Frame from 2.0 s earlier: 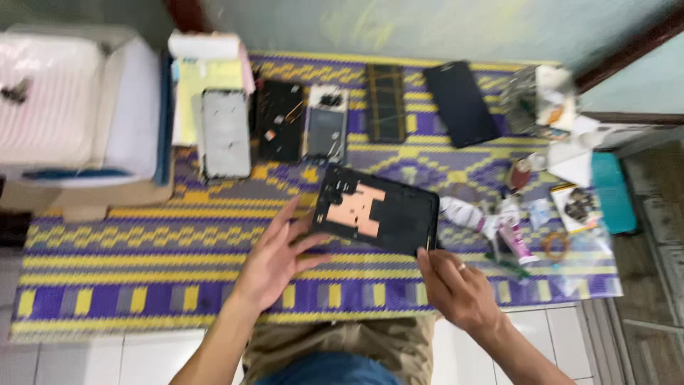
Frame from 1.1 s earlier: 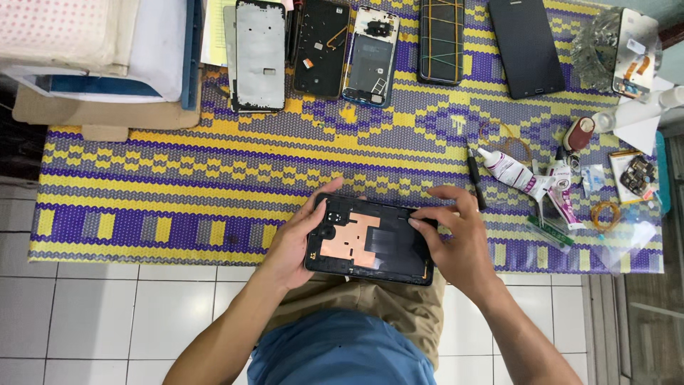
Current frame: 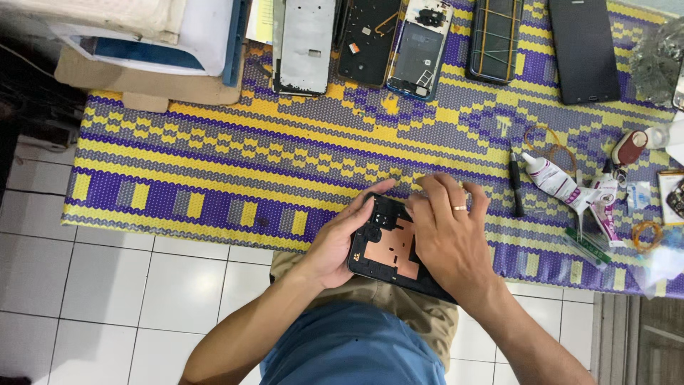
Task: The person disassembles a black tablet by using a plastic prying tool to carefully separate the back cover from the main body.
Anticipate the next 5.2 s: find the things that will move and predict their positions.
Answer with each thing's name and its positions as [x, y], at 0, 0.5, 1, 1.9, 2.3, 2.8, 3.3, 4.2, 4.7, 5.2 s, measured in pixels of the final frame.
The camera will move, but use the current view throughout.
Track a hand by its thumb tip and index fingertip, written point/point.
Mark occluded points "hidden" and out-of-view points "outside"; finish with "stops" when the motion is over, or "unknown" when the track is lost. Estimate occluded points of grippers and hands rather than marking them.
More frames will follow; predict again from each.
black tablet back cover with copper patch: [406, 250] [413, 252] [414, 251] [416, 252] [416, 251] [418, 253] [419, 254] [416, 244] [425, 250] [427, 249]
thin clear plastic prying tool: [443, 213] [428, 203] [440, 210] [407, 202] [406, 201] [406, 200] [402, 197] [417, 202] [426, 204] [407, 192]
right hand: [411, 209]/[415, 210] [418, 206]/[417, 204] [415, 207]/[410, 206] [415, 211]/[407, 209] [416, 208]/[408, 203] [417, 210]/[411, 208] [415, 206]/[407, 205] [457, 235]/[453, 227] [433, 215]/[428, 215] [416, 203]/[407, 198]

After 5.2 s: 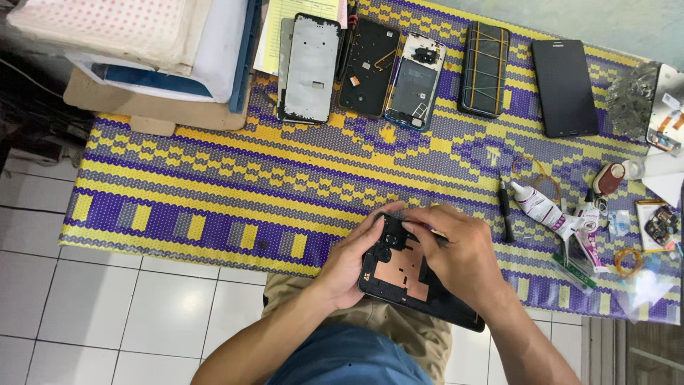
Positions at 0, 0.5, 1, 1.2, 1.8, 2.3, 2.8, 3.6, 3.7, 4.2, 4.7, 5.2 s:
left hand: [379, 225]/[398, 208] [384, 228]/[402, 209] [385, 230]/[401, 212] [383, 228]/[401, 212] [385, 228]/[406, 210] [387, 228]/[406, 208] [383, 227]/[401, 207] [393, 237]/[404, 222] [394, 235]/[405, 219] [398, 257]/[414, 226] [401, 272]/[416, 256] [399, 233]/[408, 224]
right hand: [412, 228]/[404, 223] [402, 223]/[401, 219] [402, 231]/[404, 221] [403, 232]/[404, 221] [404, 226]/[401, 226] [406, 226]/[398, 222] [415, 217]/[405, 213] [414, 238]/[421, 225] [410, 238]/[418, 228] [415, 265]/[444, 269] [425, 283]/[456, 288] [421, 236]/[441, 242]

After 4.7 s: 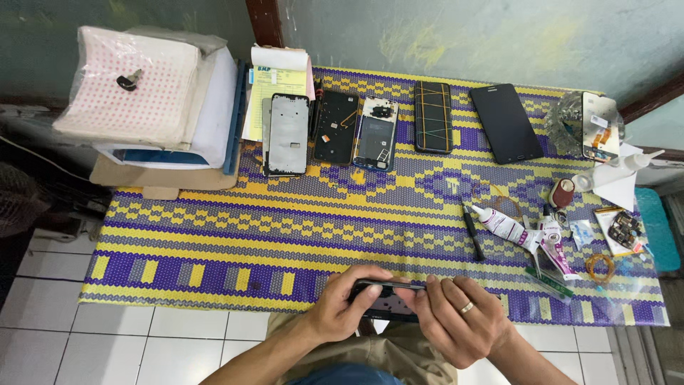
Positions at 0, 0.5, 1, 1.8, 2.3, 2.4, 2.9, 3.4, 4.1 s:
black tablet back cover with copper patch: [391, 302] [407, 299] [399, 291] [395, 272] stops
left hand: [375, 295]/[389, 279] [376, 262]/[384, 253] [372, 256]/[379, 239] [363, 247]/[363, 220] [362, 255]/[361, 224] [361, 256]/[361, 225] [364, 257]/[364, 227] [357, 256]/[359, 224] [357, 255]/[360, 225]
right hand: [394, 301]/[421, 301] [393, 261]/[411, 265] [402, 249]/[398, 243] [411, 248]/[406, 245] [395, 239]/[399, 236] [393, 240]/[399, 237] [383, 232]/[388, 227] [390, 236]/[391, 231] [391, 238]/[395, 231]

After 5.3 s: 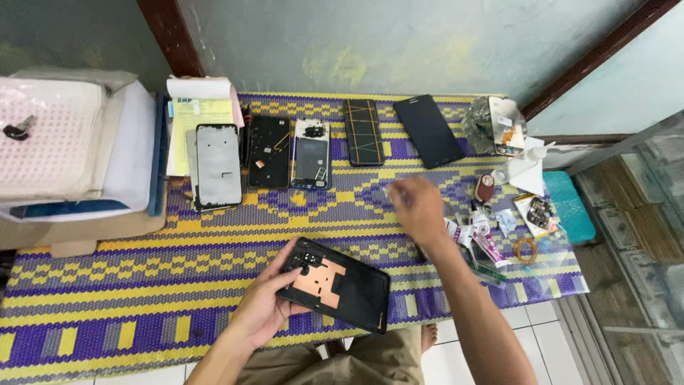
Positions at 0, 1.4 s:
black tablet back cover with copper patch: [335, 286] [317, 305]
black tablet body with screen: [429, 132] [343, 275]
left hand: [300, 277]/[296, 243] [278, 260]/[297, 243]
right hand: [389, 193]/[391, 193] [357, 325]/[351, 262]

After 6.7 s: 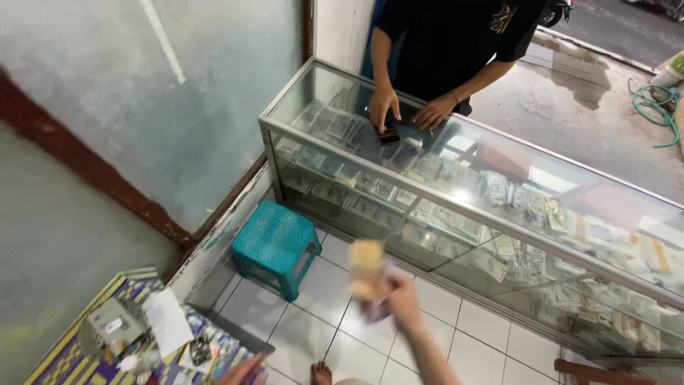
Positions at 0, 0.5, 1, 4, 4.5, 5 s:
black tablet body with screen: [237, 334] [237, 334] [237, 334] [237, 334] outside outside
bunch of banknotes: [369, 280] [308, 311] outside hidden hidden hidden
left hand: [277, 364]/[279, 338] [312, 303]/[323, 298] outside unknown
right hand: [374, 281]/[379, 289] [329, 329]/[330, 311] outside/[288, 376] outside outside/[187, 378] outside

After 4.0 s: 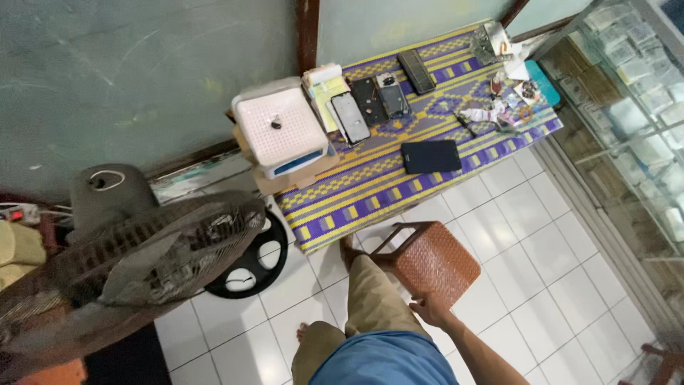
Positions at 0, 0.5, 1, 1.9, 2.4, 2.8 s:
black tablet body with screen: [431, 156] [430, 158] [429, 166] [439, 173] [452, 245] [450, 247]
right hand: [409, 308]/[411, 307] [437, 164]/[435, 161] [441, 204]/[428, 163] [451, 198]/[434, 162] [473, 268]/[448, 234] [466, 273]/[444, 237]

